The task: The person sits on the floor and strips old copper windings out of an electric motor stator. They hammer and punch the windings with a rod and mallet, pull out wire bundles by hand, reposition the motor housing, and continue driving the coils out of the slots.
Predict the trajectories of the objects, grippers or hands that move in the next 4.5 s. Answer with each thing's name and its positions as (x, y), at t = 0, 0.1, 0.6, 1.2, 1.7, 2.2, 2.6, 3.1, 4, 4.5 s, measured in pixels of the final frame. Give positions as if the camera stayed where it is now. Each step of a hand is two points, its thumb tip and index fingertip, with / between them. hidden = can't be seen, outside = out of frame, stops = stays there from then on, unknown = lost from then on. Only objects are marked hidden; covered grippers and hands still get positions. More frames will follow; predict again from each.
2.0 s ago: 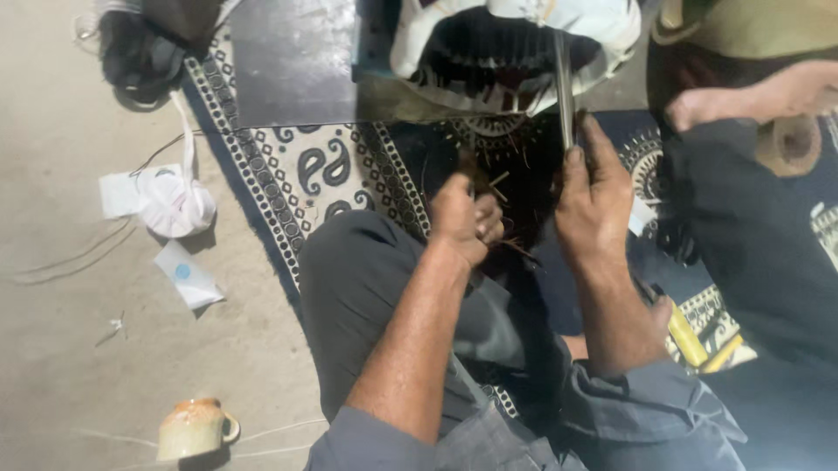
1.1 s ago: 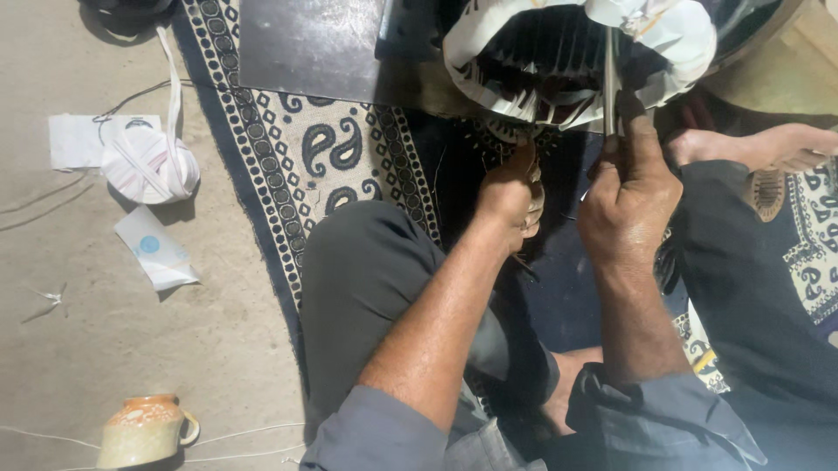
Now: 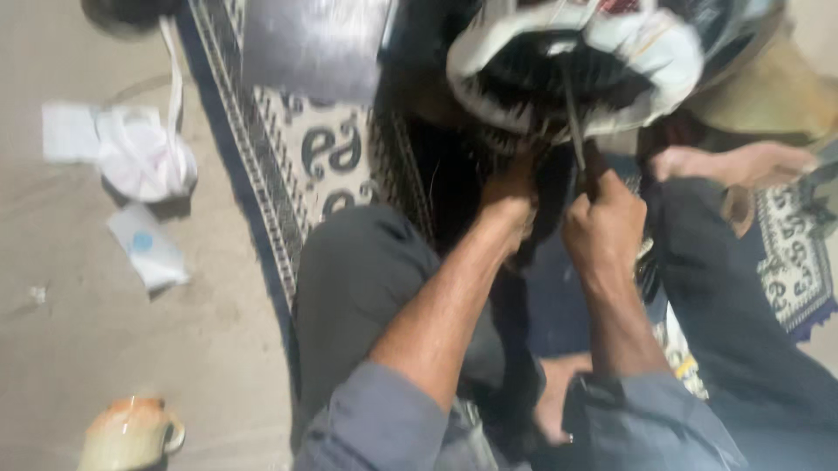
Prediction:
small steel-handled hammer: (576, 133) (588, 123) (575, 140) (608, 111) (602, 102) (611, 105) (589, 125) (640, 107) (610, 112) (603, 114)
flat dark metal bar: (530, 137) (529, 139) (530, 136) (553, 128) (561, 130) (567, 132) (550, 140) (573, 126) (536, 155) (540, 148)
left hand: (532, 137)/(535, 179) (525, 143)/(525, 188) (527, 153)/(528, 203) (547, 125)/(549, 174) (549, 117)/(557, 162) (550, 127)/(556, 143) (543, 144)/(556, 183) (564, 143)/(571, 156) (526, 180)/(526, 219) (528, 169)/(522, 219)
right hand: (590, 200)/(593, 165) (594, 198)/(601, 154) (588, 190)/(592, 158) (624, 180)/(622, 134) (603, 145)/(600, 104) (619, 169)/(614, 140) (612, 181)/(609, 159) (644, 160)/(661, 120) (614, 191)/(622, 146) (618, 183)/(622, 144)

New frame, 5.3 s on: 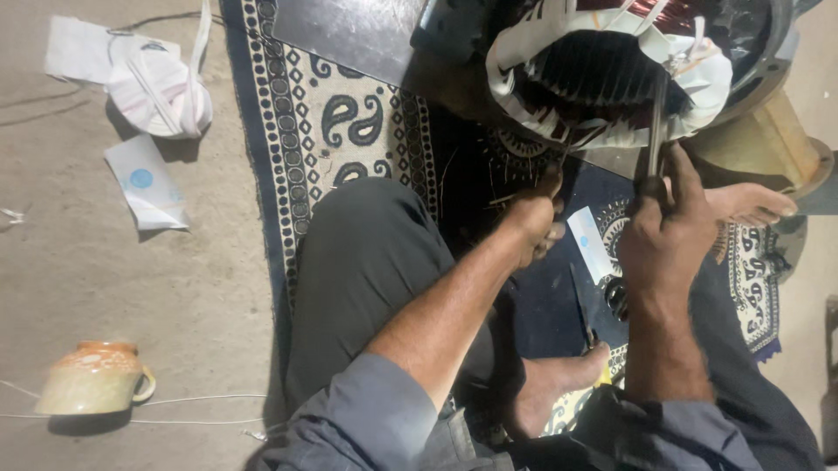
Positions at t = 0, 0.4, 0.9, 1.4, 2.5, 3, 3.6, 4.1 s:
small steel-handled hammer: (656, 133) (616, 130) (639, 126) (619, 141) (651, 133) (665, 131) (638, 122) (631, 136)
flat dark metal bar: (563, 157) (569, 147) (575, 151) (566, 159) (580, 157) (581, 152) (578, 155) (577, 168)
left hand: (552, 164)/(566, 210) (567, 151)/(567, 196) (563, 162)/(566, 213) (553, 173)/(564, 209) (566, 174)/(570, 217) (566, 162)/(574, 210) (564, 172)/(564, 218) (565, 197)/(570, 230)
right hand: (661, 189)/(675, 147) (635, 184)/(636, 147) (645, 194)/(639, 173) (638, 213)/(643, 165) (660, 189)/(671, 150) (664, 191)/(679, 146) (647, 190)/(647, 155) (652, 200)/(656, 167)

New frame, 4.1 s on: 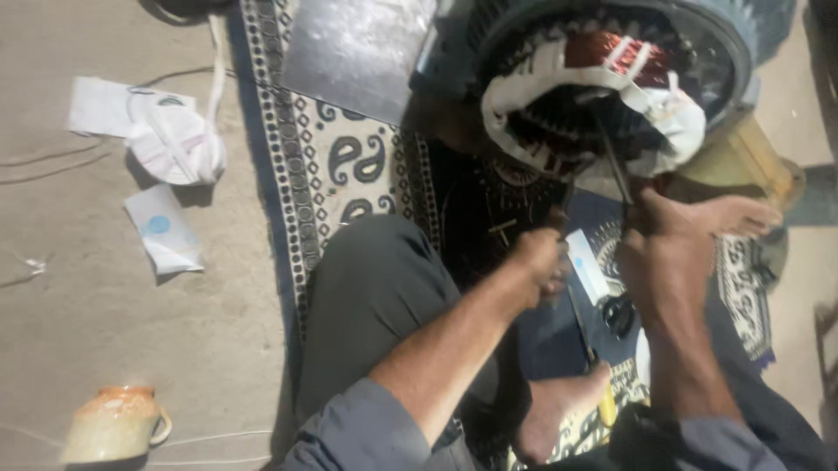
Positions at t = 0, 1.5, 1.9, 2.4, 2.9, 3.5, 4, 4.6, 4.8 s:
small steel-handled hammer: (617, 167) (554, 309) (519, 305) (516, 307) (506, 308) (498, 303) (515, 300) (467, 171) (467, 189)
flat dark metal bar: (568, 196) (523, 176) (512, 179) (502, 185) (496, 188) (498, 198) (504, 196) (474, 139) (461, 133)
left hand: (559, 223)/(564, 255) (523, 198)/(522, 236) (519, 203)/(502, 226) (509, 221)/(492, 232) (502, 235)/(482, 247) (491, 241)/(491, 251) (485, 239)/(487, 240) (457, 157)/(450, 190) (447, 140)/(444, 164)
right hand: (640, 227)/(642, 196) (569, 355)/(574, 334) (521, 351)/(532, 329) (514, 351)/(527, 323) (503, 359)/(515, 324) (491, 353)/(504, 338) (521, 338)/(519, 332) (440, 234)/(422, 236) (447, 251)/(431, 259)

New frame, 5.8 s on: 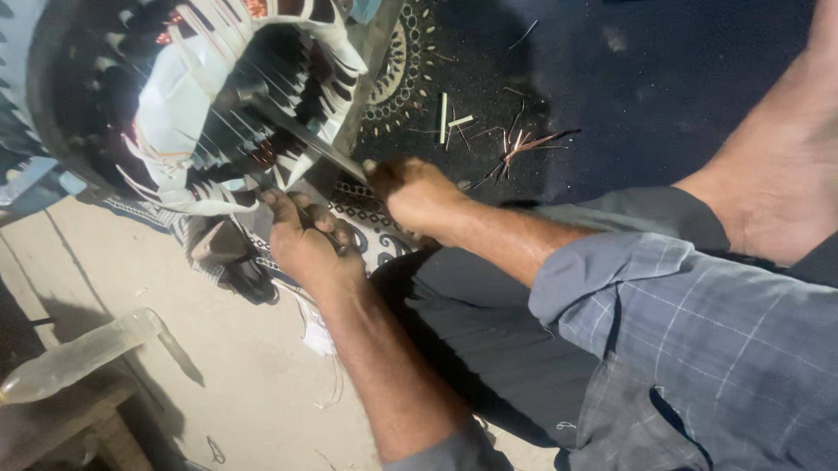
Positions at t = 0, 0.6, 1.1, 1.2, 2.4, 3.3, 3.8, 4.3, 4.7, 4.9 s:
small steel-handled hammer: (308, 139) (289, 141) (277, 114) (281, 116) (277, 112) (273, 109) (312, 120) (315, 120) (300, 134) (290, 134)
flat dark metal bar: (259, 187) (258, 187) (260, 184) (248, 177) (248, 178) (249, 177) (291, 177) (264, 191) stops
left hand: (258, 194)/(297, 201) (263, 193)/(302, 202) (265, 177)/(294, 181) (259, 181)/(283, 177) (252, 179)/(278, 166) (258, 175)/(278, 162) (318, 216)/(338, 215) (285, 217)/(301, 214) (280, 208)/(299, 205) (283, 206)/(302, 200)
right hand: (371, 167)/(383, 208) (310, 161)/(334, 190) (301, 134)/(321, 158) (302, 161)/(312, 167) (309, 149)/(317, 147) (310, 131)/(301, 130) (362, 150)/(374, 170) (361, 146)/(377, 178) (345, 173)/(359, 182) (343, 175)/(347, 173)

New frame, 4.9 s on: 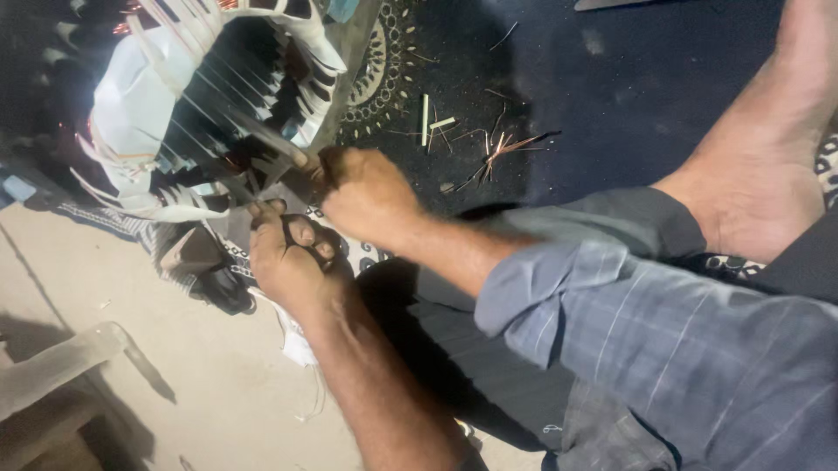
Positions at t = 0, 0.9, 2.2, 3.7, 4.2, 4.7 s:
small steel-handled hammer: (264, 136) (265, 138) (257, 135) (257, 169) (263, 142) (270, 134)
flat dark metal bar: (238, 191) (249, 191) (231, 195) (221, 198) stops
left hand: (258, 210)/(278, 204) (257, 197)/(279, 200) (249, 208)/(263, 205) (253, 226)/(281, 231) stops
right hand: (321, 178)/(326, 176) (297, 157)/(321, 178) (291, 154)/(311, 187) (306, 190)/(324, 229) (289, 168)/(302, 221) (310, 159)/(323, 217)

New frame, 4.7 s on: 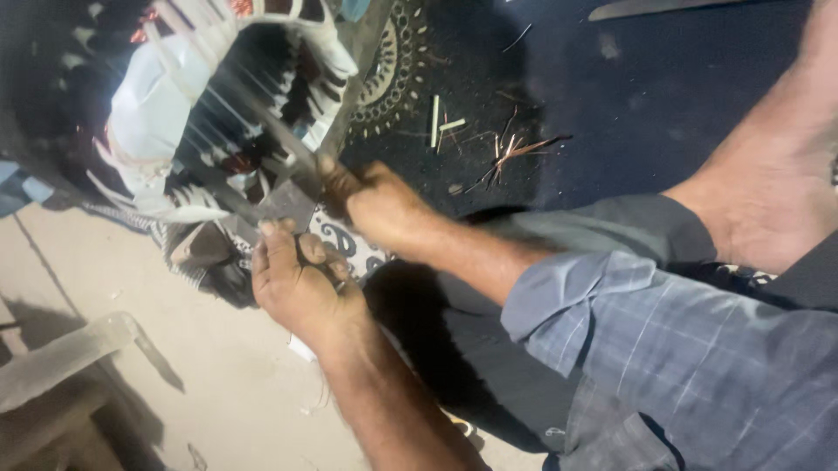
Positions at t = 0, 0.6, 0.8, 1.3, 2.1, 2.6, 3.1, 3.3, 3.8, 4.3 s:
small steel-handled hammer: (281, 133) (285, 145) (282, 146) (278, 150) (283, 148) (285, 135) (254, 160) (275, 128) (382, 122) (433, 149)
flat dark metal bar: (236, 203) (236, 196) (235, 195) (236, 202) (244, 202) (227, 202) (226, 206) (235, 208) (317, 182) (319, 172)
left hand: (264, 225)/(286, 228) (272, 217)/(294, 220) (272, 220)/(293, 221) (263, 228)/(288, 227) (273, 231)/(296, 238) (253, 230)/(276, 230) (239, 228)/(264, 225) (241, 217)/(266, 216) (363, 220)/(385, 224) (360, 201)/(381, 207)
right hand: (320, 159)/(332, 216) (327, 172)/(338, 222) (330, 175)/(342, 219) (313, 179)/(326, 233) (333, 176)/(346, 221) (334, 169)/(348, 203) (282, 159)/(296, 178) (308, 159)/(322, 175) (442, 153)/(479, 174) (484, 171)/(499, 156)

